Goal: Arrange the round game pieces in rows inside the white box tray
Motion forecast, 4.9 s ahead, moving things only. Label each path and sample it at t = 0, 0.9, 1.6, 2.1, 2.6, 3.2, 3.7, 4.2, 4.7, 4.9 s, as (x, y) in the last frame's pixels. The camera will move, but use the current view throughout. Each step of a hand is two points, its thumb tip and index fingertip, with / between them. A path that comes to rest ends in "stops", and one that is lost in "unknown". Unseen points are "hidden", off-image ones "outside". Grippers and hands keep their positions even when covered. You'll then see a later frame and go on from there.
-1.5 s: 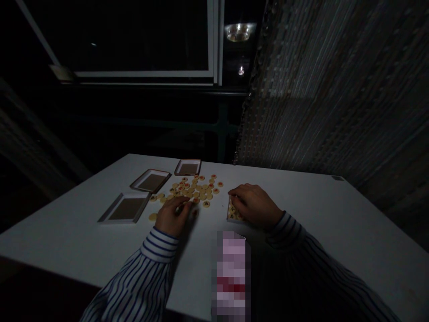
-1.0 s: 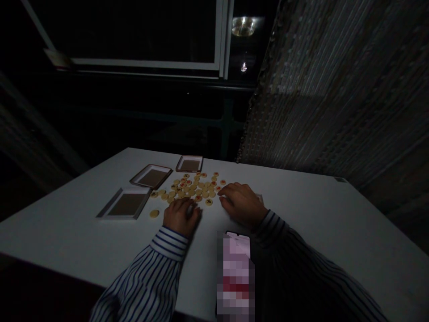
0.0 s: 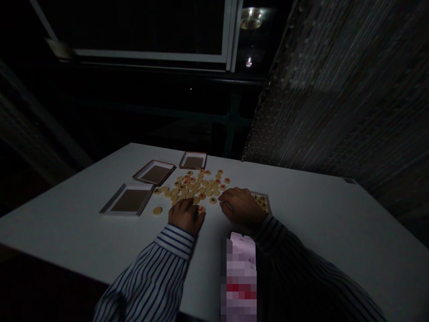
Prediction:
round wooden game piece with red character: (202, 210) (204, 206) (215, 199) (225, 194) (235, 188) (236, 197) (240, 200) stops
left hand: (203, 213)/(199, 208) (205, 209)/(202, 201) (217, 202)/(214, 195) (227, 198)/(225, 190) (236, 193)/(234, 185) (237, 200)/(236, 194) (240, 204)/(240, 198) stops
right hand: (223, 204)/(220, 201) (232, 197)/(229, 193) (244, 191)/(239, 186) (248, 188)/(243, 184) (251, 187)/(246, 183) (248, 191)/(243, 189) (246, 196)/(243, 197) stops

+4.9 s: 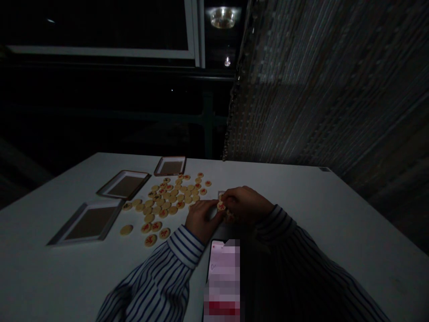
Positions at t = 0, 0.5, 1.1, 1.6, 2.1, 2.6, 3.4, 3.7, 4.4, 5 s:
round wooden game piece with red character: (221, 207) (222, 207) (218, 204) (217, 203) (220, 203) (223, 210) (224, 214) stops
left hand: (222, 210)/(220, 203) (218, 207)/(218, 204) (215, 203)/(214, 202) (213, 202)/(213, 201) (210, 202)/(211, 201) (210, 202)/(210, 202) stops
right hand: (227, 202)/(223, 204) (226, 202)/(222, 205) (221, 204)/(219, 201) (216, 206)/(217, 201) (222, 205)/(219, 199) (225, 213)/(224, 209) (225, 218)/(226, 214) stops

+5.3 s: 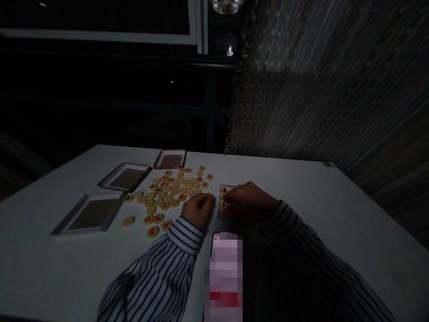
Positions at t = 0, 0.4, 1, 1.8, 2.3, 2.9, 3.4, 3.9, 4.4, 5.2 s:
round wooden game piece with red character: (166, 224) (166, 224) (166, 224) hidden hidden (167, 225) (167, 224) (167, 225) (167, 225) (185, 213)
left hand: (212, 197)/(212, 198) (211, 197)/(212, 197) (210, 197)/(211, 196) (175, 211)/(176, 204) (159, 222)/(157, 213) (167, 231)/(163, 218) (169, 231)/(165, 218) (168, 229)/(166, 220) (168, 229)/(165, 220) (186, 219)/(186, 205)
right hand: (230, 208)/(229, 205) (232, 197)/(231, 197) (233, 193)/(230, 190) (227, 189)/(223, 185) (207, 197)/(204, 193) (184, 207)/(182, 203) (183, 214)/(181, 209) unknown

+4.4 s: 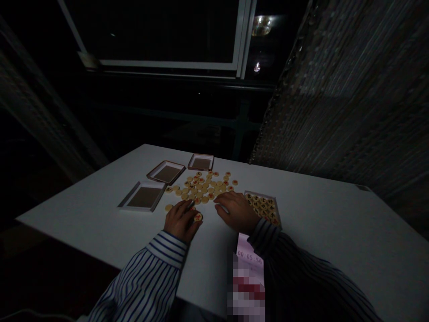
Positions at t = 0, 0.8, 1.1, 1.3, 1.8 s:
round wooden game piece with red character: (198, 217) (218, 209) (229, 205) (235, 203) (244, 197)
left hand: (198, 221)/(197, 212) (218, 213)/(219, 202) (230, 211)/(229, 201) (236, 209)/(235, 199) (245, 201)/(245, 191)
right hand: (217, 207)/(214, 203) (240, 195)/(235, 190) (250, 193)/(245, 188) (253, 191)/(248, 186) (258, 189)/(252, 186)

